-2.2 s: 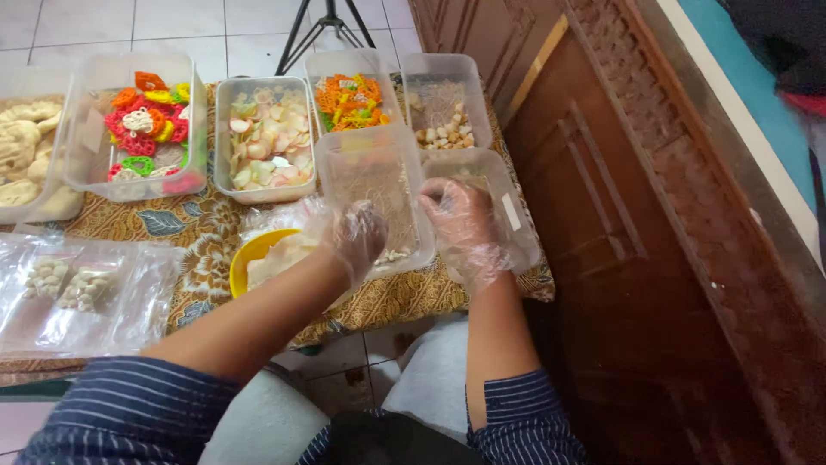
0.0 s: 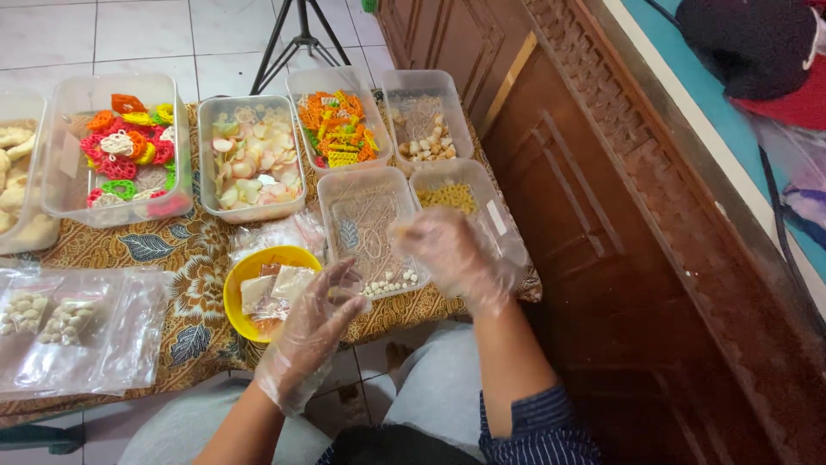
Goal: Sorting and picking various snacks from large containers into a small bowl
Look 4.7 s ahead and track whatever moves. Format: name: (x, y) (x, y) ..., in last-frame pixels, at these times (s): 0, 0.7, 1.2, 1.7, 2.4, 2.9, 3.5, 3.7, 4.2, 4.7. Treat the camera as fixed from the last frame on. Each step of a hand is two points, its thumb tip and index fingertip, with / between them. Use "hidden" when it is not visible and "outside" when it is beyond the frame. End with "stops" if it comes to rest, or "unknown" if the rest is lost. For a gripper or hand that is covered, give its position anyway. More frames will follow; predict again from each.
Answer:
small clear plastic bag: (345, 287) (320, 274) (299, 267) (323, 284) (321, 284) (324, 286) (335, 289) (331, 291) (338, 290) (344, 294)
left hand: (369, 305)/(355, 261) (333, 276)/(326, 245) (303, 271)/(301, 241) (347, 290)/(334, 253) (331, 288)/(329, 263) (340, 297)/(332, 261) (346, 302)/(340, 273) (336, 296)/(336, 274) (351, 307)/(347, 271) (358, 308)/(354, 275)
right hand: (416, 240)/(399, 236) (441, 218)/(447, 210) (368, 230)/(352, 226) (356, 227)/(354, 232) (457, 250)/(463, 249) (444, 231)/(438, 228) (382, 263)/(372, 247) (444, 245)/(446, 228) (435, 259)/(430, 260) (358, 291)/(358, 284)

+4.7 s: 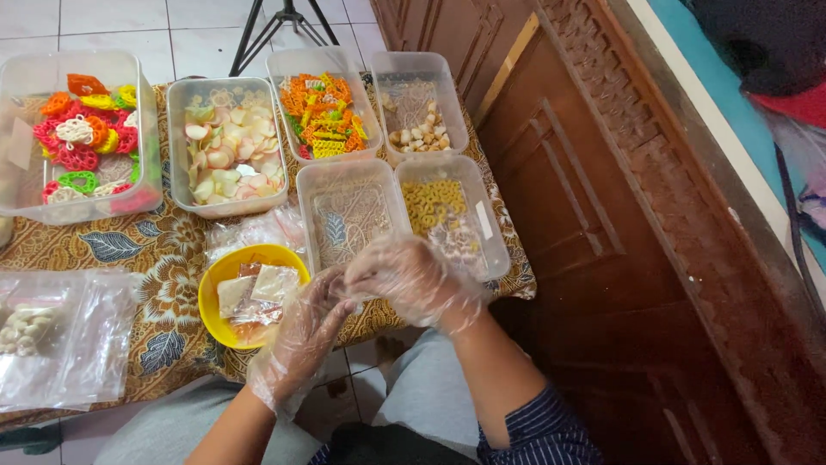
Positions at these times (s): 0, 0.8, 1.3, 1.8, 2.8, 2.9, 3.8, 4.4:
clear plastic container of yellow ring snacks: (452, 220) (452, 220) (452, 220) (452, 220) (452, 220) (452, 220) (443, 188) (443, 189)
left hand: (352, 306)/(347, 272) (346, 299)/(342, 266) (358, 304)/(344, 262) (333, 288)/(342, 275) (353, 311)/(341, 273) (352, 310)/(340, 274) (343, 293)/(330, 262) (347, 305)/(337, 267)
right hand: (351, 291)/(352, 284) (419, 250)/(417, 247) (411, 232)/(411, 213) (431, 245)/(424, 204) (359, 271)/(362, 262) (353, 295)/(350, 272) (471, 205)/(483, 210) (439, 251)/(429, 226)

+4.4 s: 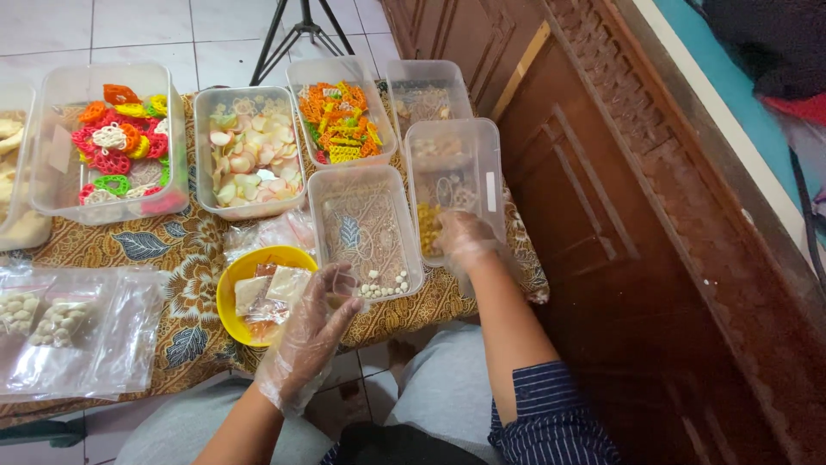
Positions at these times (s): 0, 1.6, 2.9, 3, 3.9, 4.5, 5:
left hand: (357, 305)/(348, 268) (345, 295)/(344, 265) (355, 303)/(345, 262) (360, 304)/(350, 267) (342, 290)/(354, 291) (364, 306)/(353, 268) (347, 296)/(354, 289)
right hand: (448, 254)/(438, 229) (441, 237)/(439, 236) (473, 221)/(457, 225) (427, 219)/(421, 207) (455, 238)/(438, 233) (362, 270)/(358, 259) (433, 245)/(436, 225)

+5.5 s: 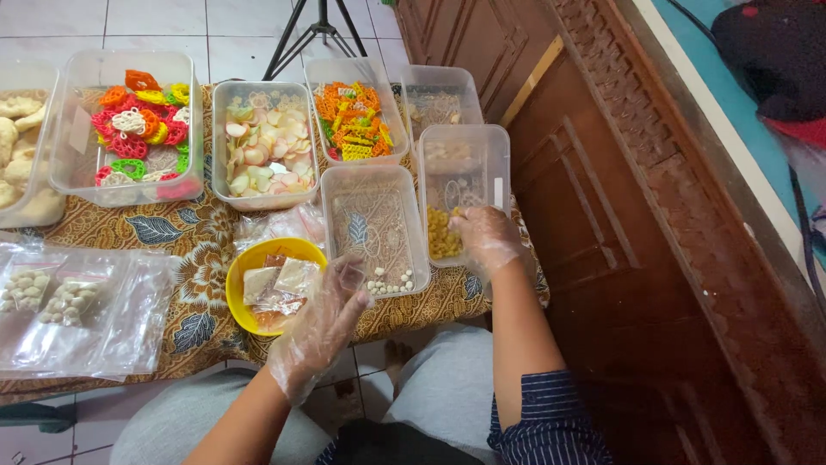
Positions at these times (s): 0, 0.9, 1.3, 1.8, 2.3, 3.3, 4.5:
left hand: (367, 297)/(362, 263) (363, 281)/(368, 282) (372, 289)/(368, 266) (384, 295)/(373, 264) (371, 288)/(381, 285) (380, 297)/(374, 267) (367, 284)/(378, 281)
right hand: (456, 221)/(456, 217) (446, 242)/(452, 218) (450, 227)/(449, 222) (381, 253)/(380, 242) (443, 242)/(441, 240) (425, 226)/(433, 215) (453, 239)/(454, 233)

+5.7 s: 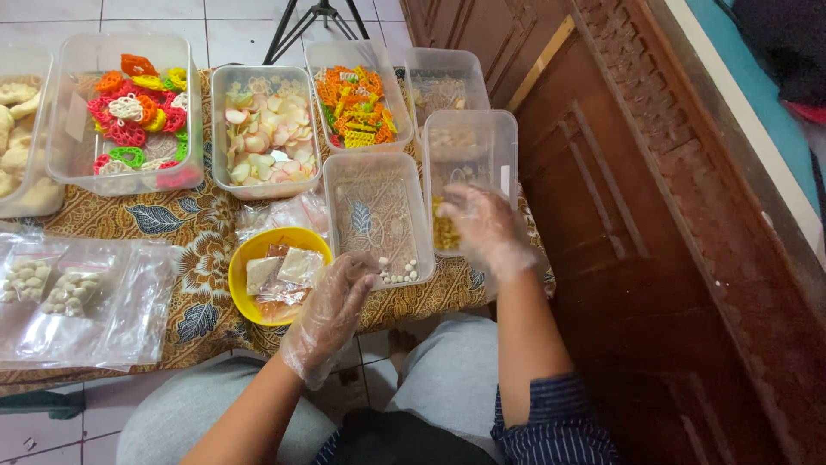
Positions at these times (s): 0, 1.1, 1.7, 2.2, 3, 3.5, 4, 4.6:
left hand: (374, 273)/(375, 267) (387, 288)/(377, 248) (370, 275)/(379, 266) (386, 287)/(374, 251) (378, 282)/(380, 265) (382, 285)/(374, 259) (369, 275)/(379, 272) (383, 286)/(375, 256)
right hand: (447, 199)/(443, 192) (393, 234)/(390, 228) (451, 237)/(452, 231) (393, 252)/(397, 243) (455, 226)/(455, 223) (396, 252)/(391, 242) (448, 239)/(447, 230) (399, 245)/(405, 241)

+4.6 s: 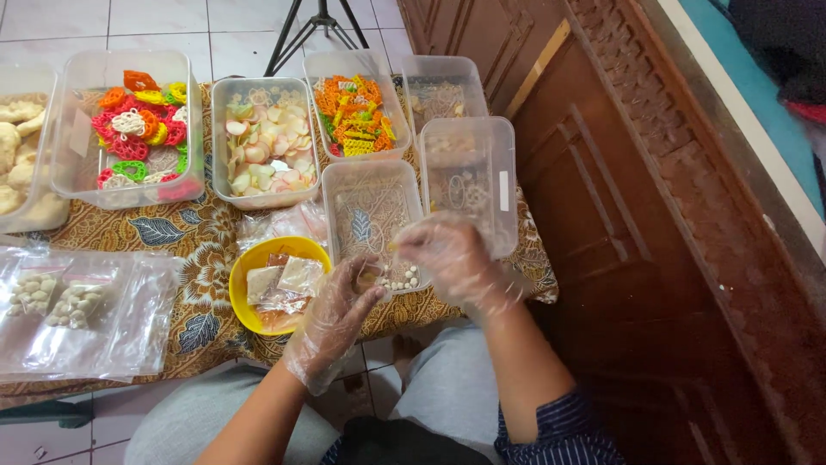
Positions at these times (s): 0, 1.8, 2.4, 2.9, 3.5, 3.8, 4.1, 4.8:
right hand: (396, 250)/(401, 247) (449, 235)/(447, 230) (415, 222)/(405, 221) (446, 248)/(446, 236) (393, 247)/(389, 242) (438, 207)/(438, 202) (443, 245)/(442, 234) (394, 254)/(386, 249)

